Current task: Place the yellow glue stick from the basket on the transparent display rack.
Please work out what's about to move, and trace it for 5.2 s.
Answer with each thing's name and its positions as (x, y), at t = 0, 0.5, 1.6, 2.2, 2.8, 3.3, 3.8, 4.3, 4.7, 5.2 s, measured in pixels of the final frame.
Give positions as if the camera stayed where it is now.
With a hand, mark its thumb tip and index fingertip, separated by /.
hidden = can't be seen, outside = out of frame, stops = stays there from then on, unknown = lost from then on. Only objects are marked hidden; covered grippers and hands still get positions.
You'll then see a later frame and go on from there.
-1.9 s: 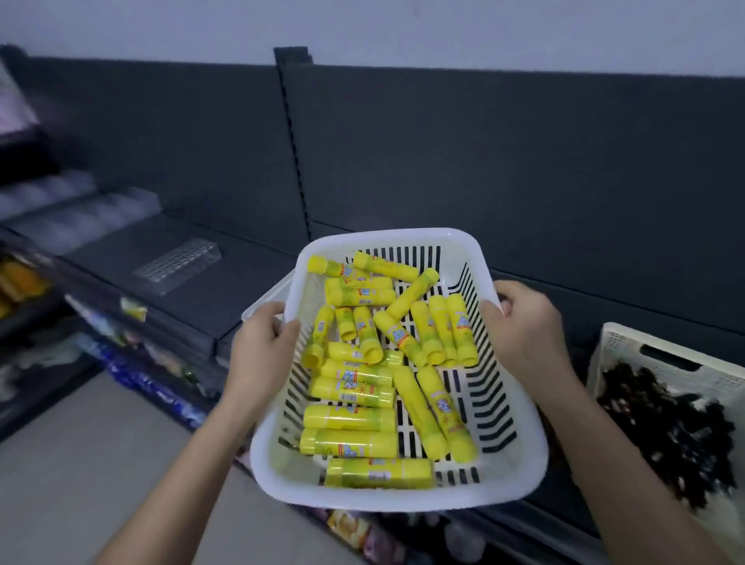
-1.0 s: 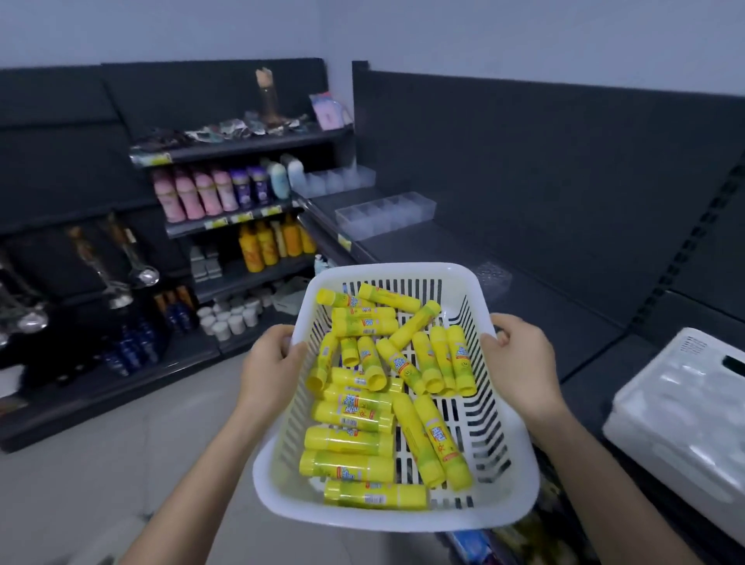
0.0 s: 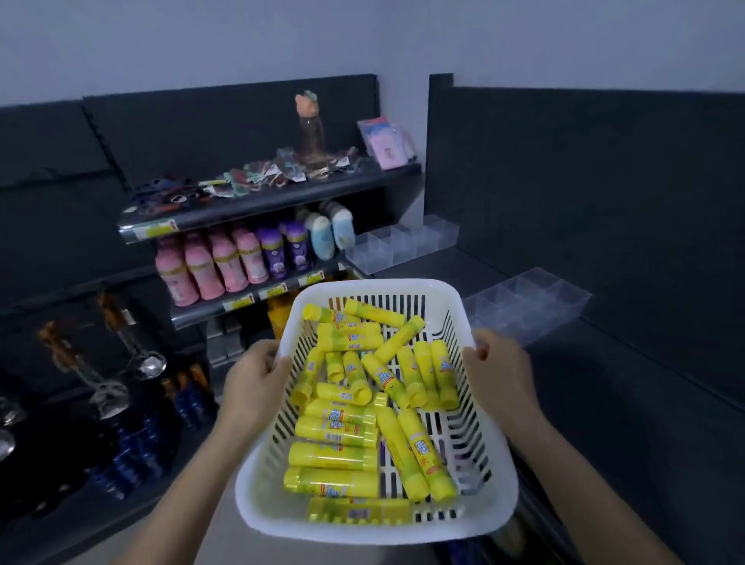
white slotted plastic basket: (377, 410) (348, 286) (433, 266) (439, 257) stops
yellow glue stick: hidden hidden hidden hidden hidden (466, 250) (512, 223) (541, 247) (538, 267) (552, 277)
yellow glue stick: hidden hidden hidden hidden hidden (466, 258) (511, 234) (558, 250) (554, 280) (562, 289)
left hand: (285, 353)/(293, 351) (315, 241)/(319, 241) (425, 232)/(423, 232) (449, 240)/(458, 238) (457, 255)/(460, 252) (452, 261)/(460, 257) (511, 217)/(504, 233) (545, 246)/(558, 231) (540, 264)/(547, 257) (551, 275)/(567, 261)
right hand: (473, 350)/(460, 357) (430, 276)/(420, 279) (496, 277)/(490, 282) (493, 273)/(497, 273) (472, 261)/(470, 261) (470, 255)/(471, 252) (516, 222)/(518, 217) (559, 247)/(567, 235) (562, 276)/(558, 275) (589, 304)/(592, 301)

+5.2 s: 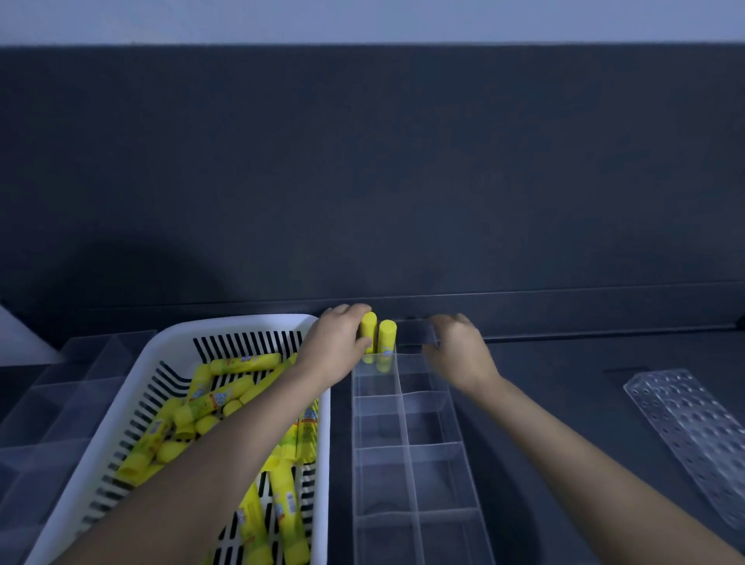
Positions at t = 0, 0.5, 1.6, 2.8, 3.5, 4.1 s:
clear compartmented display rack: (406, 429) (423, 428) stops
yellow glue stick: (368, 335) (383, 339) (382, 330) (380, 324) stops
yellow glue stick: (387, 345) (387, 345) (399, 330) stops
yellow glue stick: (268, 382) (268, 382) (268, 382) (264, 386) (258, 345) (430, 317)
yellow glue stick: (244, 365) (244, 365) (244, 365) (244, 370) (203, 337) (347, 302)
yellow glue stick: hidden hidden hidden hidden (168, 376) (309, 352)
left hand: (367, 334)/(366, 303) (376, 359)/(384, 316) (376, 321)/(370, 299) (215, 383)/(220, 369) (208, 364)/(210, 361) (346, 329)/(343, 319)
right hand: (433, 344)/(429, 336) (471, 366)/(452, 353) (413, 317)/(402, 310) (309, 366)/(288, 363) (282, 348)/(280, 351) (425, 312)/(434, 315)

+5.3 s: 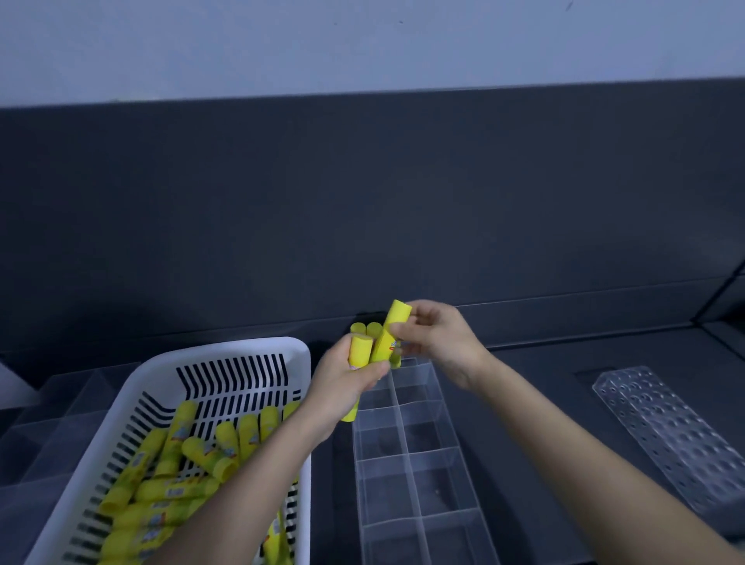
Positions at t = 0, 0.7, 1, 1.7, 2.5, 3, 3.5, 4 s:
yellow glue stick: (390, 331) (411, 337) stops
yellow glue stick: (355, 375) (361, 363) (366, 356) (363, 377) (357, 382) stops
yellow glue stick: (209, 459) (209, 459) (209, 459) (209, 459) (209, 459) (212, 451) (161, 441) (188, 428)
yellow glue stick: hidden hidden hidden hidden hidden (237, 457) (211, 445) (254, 413)
yellow glue stick: hidden hidden hidden hidden hidden (247, 450) (260, 430) (275, 408)
left hand: (387, 362)/(384, 349) (370, 333)/(375, 342) (371, 342)/(372, 329) (361, 365)/(371, 345) (250, 439)/(246, 391) (221, 433)/(209, 429) (176, 418)/(173, 389) (212, 405)/(202, 376)
right hand: (390, 329)/(391, 321) (418, 328)/(412, 324) (428, 326)/(417, 318) (417, 372)/(395, 362) (348, 363)/(331, 348) (252, 412)/(246, 396) (205, 457)/(216, 433) (226, 408)/(240, 375)

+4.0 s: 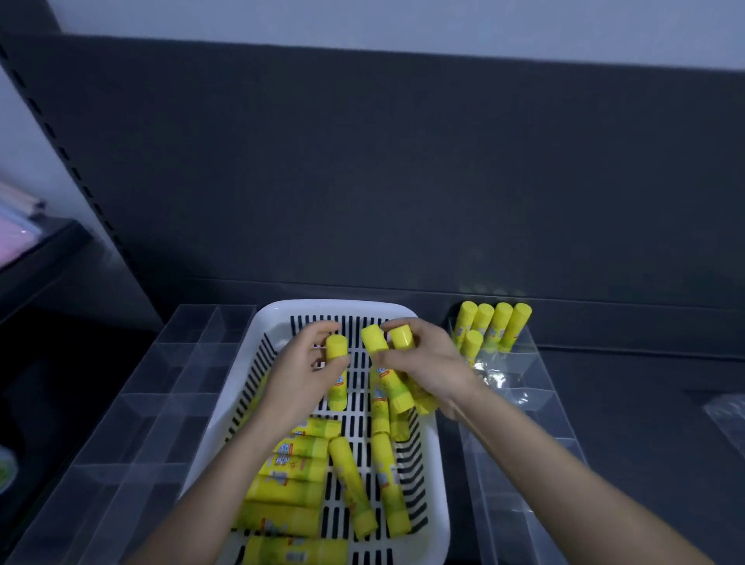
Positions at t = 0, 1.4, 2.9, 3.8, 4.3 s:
yellow glue stick: (336, 372) (497, 358) hidden (488, 353) (488, 353)
yellow glue stick: (388, 369) (511, 360) hidden (513, 351) (513, 351)
yellow glue stick: (412, 368) (525, 339) (533, 350) stops
yellow glue stick: hidden hidden hidden (313, 420) (325, 369)
left hand: (348, 354)/(346, 326) (493, 350)/(499, 330) (413, 379)/(414, 346) (285, 433)/(310, 406) (352, 355)/(337, 360)
right hand: (368, 360)/(376, 331) (517, 350)/(512, 333) (477, 350)/(464, 324) (374, 393)/(379, 400) (365, 380)/(364, 378)

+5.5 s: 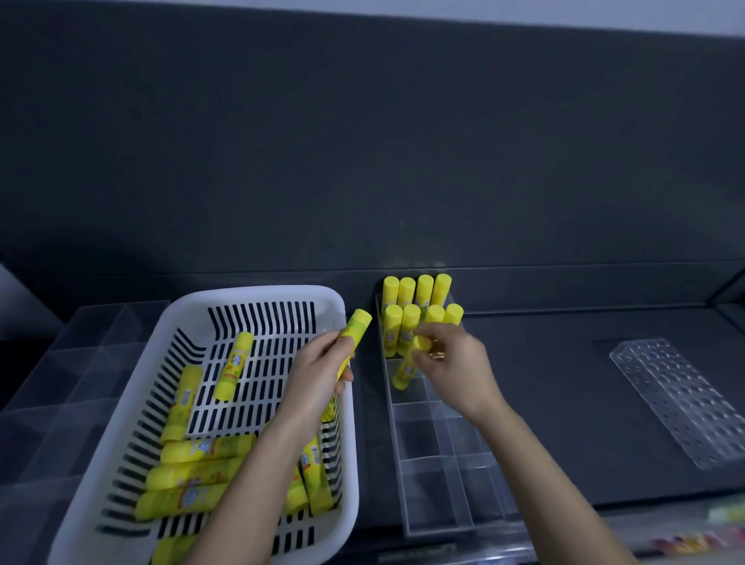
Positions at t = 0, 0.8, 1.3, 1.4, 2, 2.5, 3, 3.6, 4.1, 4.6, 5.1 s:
yellow glue stick: (350, 341) (368, 354) (439, 324) (425, 335) (431, 347) (424, 366) stops
yellow glue stick: hidden hidden hidden hidden hidden hidden (317, 369) (392, 331) (446, 351) (444, 366) (444, 366)
yellow glue stick: hidden hidden hidden hidden hidden hidden hidden (362, 332) (363, 340) (393, 348) (446, 348)
left hand: (351, 339)/(364, 340) (385, 360)/(371, 344) (355, 358)/(354, 356) (354, 356)/(358, 351) (365, 356)/(359, 351) (363, 354)/(355, 339) (326, 376)/(303, 349) (393, 336)/(393, 312) (381, 329)/(373, 319) (422, 351)/(410, 324) (432, 354)/(424, 331)
right hand: (418, 352)/(410, 334) (397, 356)/(391, 315) (432, 344)/(447, 331) (426, 352)/(438, 339) (425, 367)/(428, 348) (423, 362)/(413, 336) (419, 330)/(405, 317) (397, 310)/(397, 309) (450, 346)/(448, 333) (451, 327)/(454, 315) (463, 327)/(466, 320)

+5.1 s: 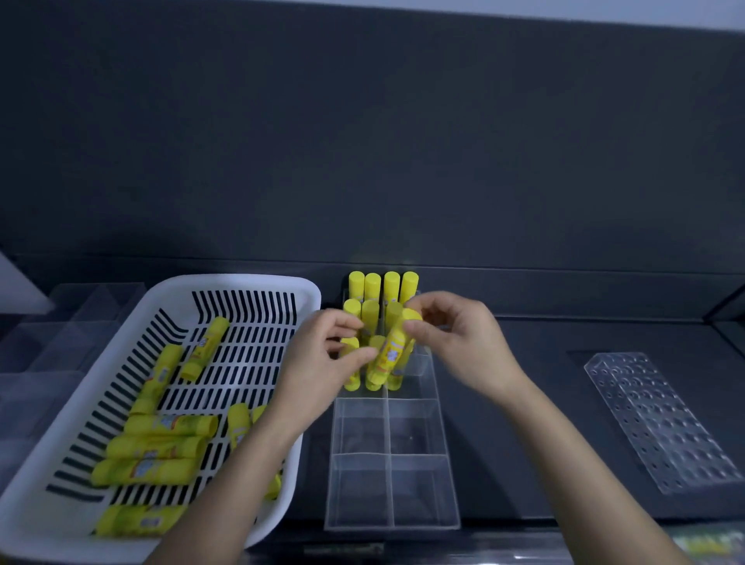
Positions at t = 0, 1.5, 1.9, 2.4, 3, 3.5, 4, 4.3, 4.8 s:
yellow glue stick: (393, 346) (421, 357) stops
yellow glue stick: (261, 457) (261, 457) (261, 457) (261, 454) (354, 382) (346, 411) (332, 424) stops
yellow glue stick: (145, 472) (129, 485) (129, 450) (101, 427) (221, 400) (237, 405) (250, 401) (282, 433) (346, 428)
bunch of yellow glue sticks: (163, 437) (193, 432) (195, 408) (172, 390) (262, 388) (262, 392) (277, 377) (319, 366) (300, 378)
left hand: (374, 350)/(363, 326) (161, 475)/(212, 400) (165, 444)/(183, 410) (191, 407)/(170, 395) (289, 350)/(293, 353) (277, 354)/(299, 353) (310, 348)/(310, 347) (356, 389)/(342, 348) (316, 355)/(318, 362)
right hand: (404, 324)/(404, 317) (251, 406)/(253, 407) (264, 410)/(256, 409) (251, 415)/(247, 400) (359, 367)/(356, 342) (342, 405)/(337, 374) (302, 378)/(318, 362) (328, 354)/(342, 362) (377, 392)/(374, 380)

